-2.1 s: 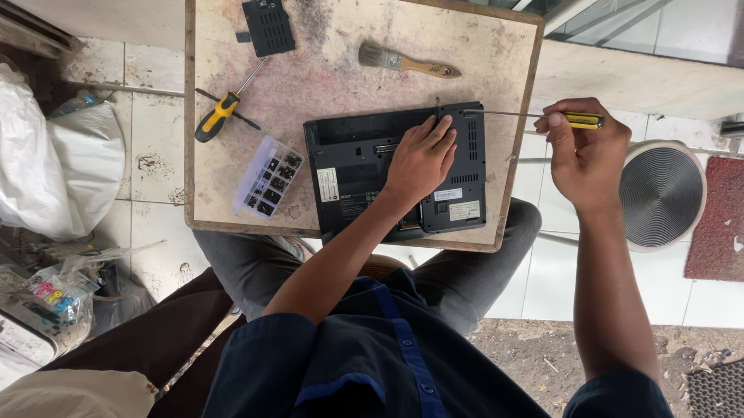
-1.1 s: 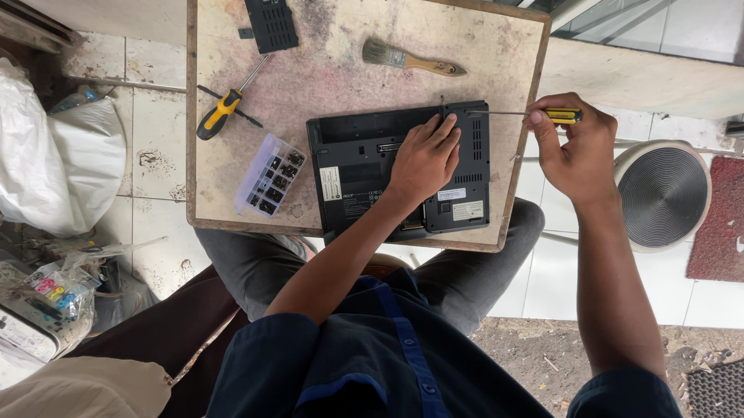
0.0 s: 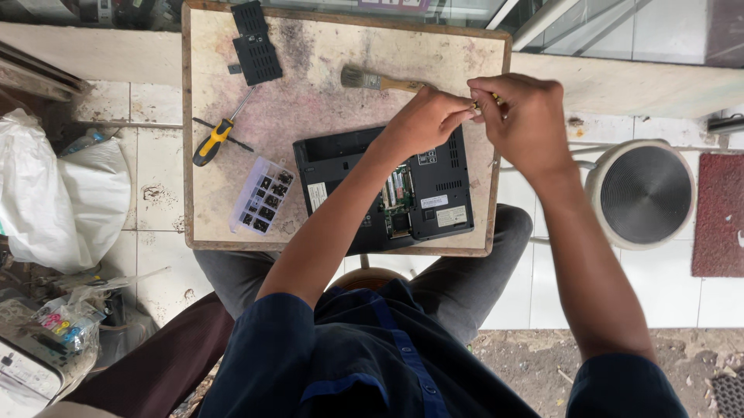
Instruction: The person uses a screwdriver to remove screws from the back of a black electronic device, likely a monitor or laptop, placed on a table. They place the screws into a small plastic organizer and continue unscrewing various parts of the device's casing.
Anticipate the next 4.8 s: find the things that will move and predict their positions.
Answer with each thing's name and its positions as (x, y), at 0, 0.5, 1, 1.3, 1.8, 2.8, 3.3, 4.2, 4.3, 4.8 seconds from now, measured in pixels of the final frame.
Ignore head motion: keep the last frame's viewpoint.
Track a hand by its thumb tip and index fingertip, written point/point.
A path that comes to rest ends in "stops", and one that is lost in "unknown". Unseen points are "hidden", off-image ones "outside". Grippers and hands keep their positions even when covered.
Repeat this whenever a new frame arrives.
left hand: (467, 110)/(461, 125) (472, 106)/(482, 99) (465, 106)/(477, 94) (465, 111)/(455, 128) (467, 109)/(457, 126) (474, 106)/(449, 121) (476, 113)/(463, 124) (462, 106)/(457, 122) (472, 111)/(468, 124) (474, 110)/(479, 116)
right hand: (475, 91)/(470, 88) (477, 93)/(476, 92) (468, 93)/(476, 99) (476, 98)/(478, 102) (477, 101)/(482, 90) (461, 82)/(487, 92) (475, 80)/(481, 79) (485, 97)/(506, 101) (483, 104)/(477, 82) (484, 106)/(478, 89)

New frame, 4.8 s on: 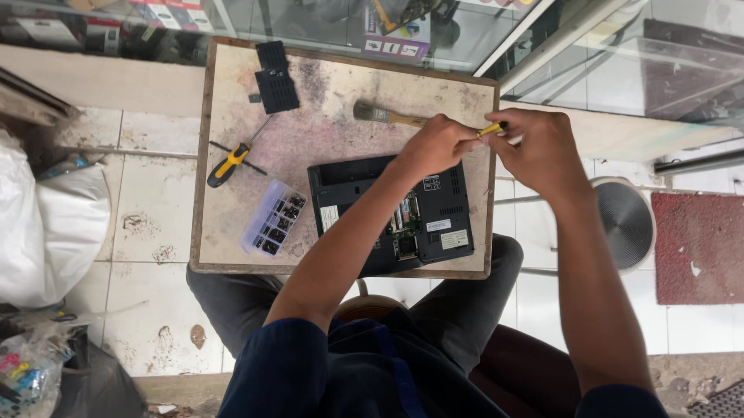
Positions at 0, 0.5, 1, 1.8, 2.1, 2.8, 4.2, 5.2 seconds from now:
long thin screwdriver with yellow and black striped handle: (486, 131) (488, 132) (479, 129) (462, 132) (454, 146) (491, 177) (425, 209) (374, 140)
left hand: (478, 140)/(482, 146) (477, 141)/(463, 151) (467, 140)/(479, 134) (228, 176)/(228, 165) (234, 168)/(236, 156) (257, 95)/(269, 90) (381, 201)/(378, 193) (317, 148)/(312, 136)
right hand: (493, 135)/(487, 121) (491, 138)/(487, 124) (480, 131)/(482, 110) (464, 118)/(468, 120) (456, 128)/(459, 135) (485, 164)/(487, 171) (407, 211)/(401, 199) (363, 152)/(369, 145)

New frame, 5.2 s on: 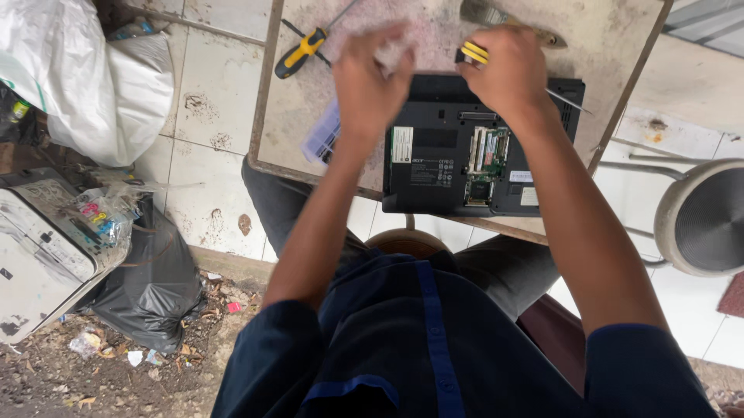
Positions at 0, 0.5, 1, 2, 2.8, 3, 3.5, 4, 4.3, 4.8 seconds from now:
long thin screwdriver with yellow and black striped handle: (477, 53) (483, 36) (622, 133) (567, 166) (555, 205) (585, 184) (563, 149) (543, 149) (538, 147) (535, 150)
black vented laptop cover panel: hidden hidden hidden (478, 165) (508, 176) (524, 182) (502, 167) (491, 166) stops
small black plastic piece: (458, 55) (440, 42) stops
left hand: (409, 51)/(407, 34) outside unknown
right hand: (457, 68)/(468, 60) (462, 45)/(462, 16) (592, 119)/(600, 106) (555, 147)/(573, 137) (530, 185)/(533, 188) (553, 173)/(559, 179) (529, 144)/(529, 140) (516, 142)/(518, 141) (510, 142)/(511, 142) (508, 145)/(510, 141)

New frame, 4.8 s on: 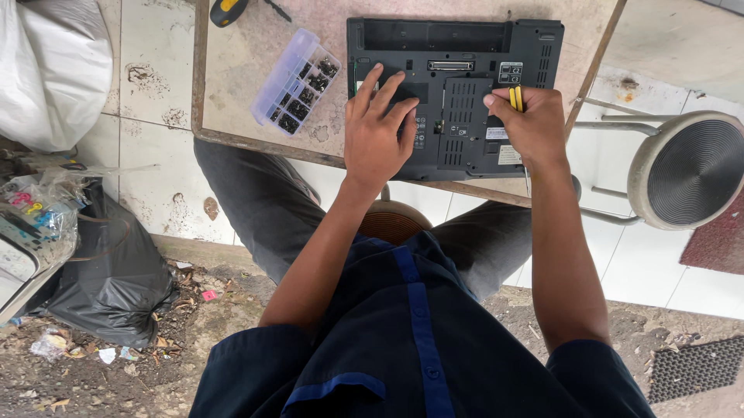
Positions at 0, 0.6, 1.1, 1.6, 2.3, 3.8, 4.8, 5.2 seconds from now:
long thin screwdriver with yellow and black striped handle: (516, 102) (493, 119) (507, 115) (511, 108) (512, 89) (597, 106) (597, 98) (595, 96)
black vented laptop cover panel: (464, 121) (468, 122) (465, 122) (466, 118) (461, 117) (464, 139) stops
left hand: (413, 108)/(416, 104) (464, 143)/(470, 107) (466, 149)/(479, 106) (471, 157)/(472, 87) (471, 138)/(461, 81) (470, 135)/(482, 110) stops
right hand: (487, 98)/(489, 94) (481, 101)/(488, 92) (483, 101)/(487, 78) (484, 99)/(487, 73) (485, 82)/(485, 77) (588, 88)/(591, 98) (592, 79)/(592, 94) (584, 77)/(590, 89)

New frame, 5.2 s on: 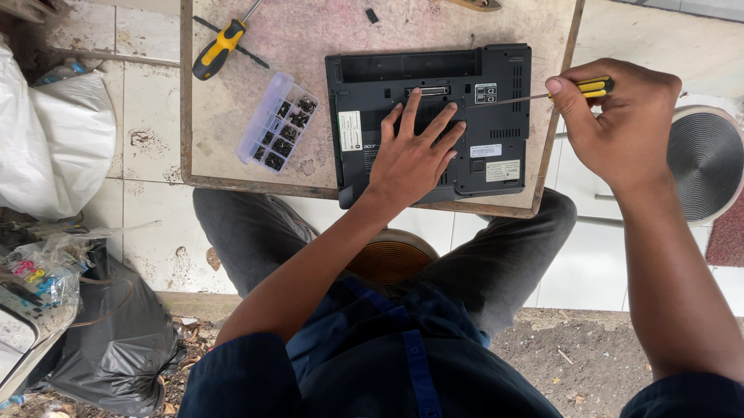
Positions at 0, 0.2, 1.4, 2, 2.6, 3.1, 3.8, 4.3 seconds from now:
long thin screwdriver with yellow and black striped handle: (565, 92) (568, 86) (563, 84) (565, 80) (564, 75) (537, 71) (534, 61) (522, 69)
left hand: (454, 151)/(461, 125) (454, 150)/(461, 125) (454, 151)/(461, 124) (455, 150)/(462, 124) (480, 125)/(474, 88) (507, 95)/(507, 99) (509, 84)/(480, 100) (502, 83)/(499, 96)
right hand: (550, 76)/(559, 87) (551, 70)/(560, 85) (544, 67)/(559, 77) (547, 64)/(562, 75) (547, 47)/(558, 91) (532, 74)/(542, 60) (517, 66)/(532, 58) (523, 71)/(528, 49)

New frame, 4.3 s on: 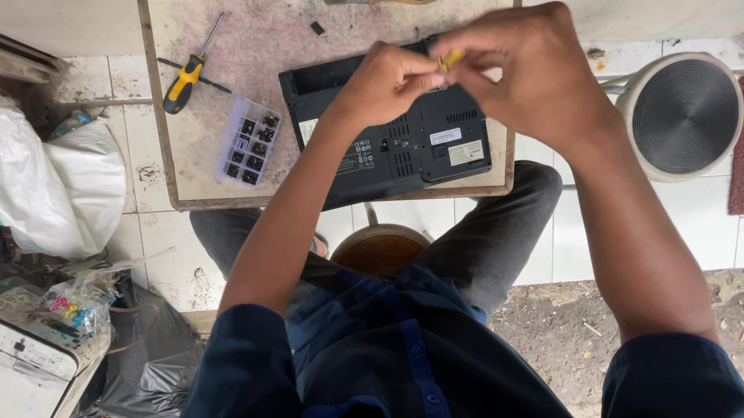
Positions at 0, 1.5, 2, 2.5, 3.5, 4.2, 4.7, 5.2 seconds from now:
long thin screwdriver with yellow and black striped handle: (449, 62) (464, 96) (466, 89) (457, 94) (463, 98) (458, 112) (451, 103) (462, 113)
left hand: (441, 76)/(442, 89) (444, 132)/(453, 124) (445, 127)/(431, 137) (447, 132)/(439, 123) (456, 124)/(433, 136) (453, 124)/(448, 133) (444, 124)/(456, 117) (444, 130)/(454, 119)
right hand: (443, 65)/(439, 46) (446, 98)/(456, 99) (449, 90)/(460, 92) (435, 94)/(470, 105) (445, 101)/(462, 93) (458, 110)/(444, 96) (453, 112)/(445, 97) (466, 127)/(453, 112)

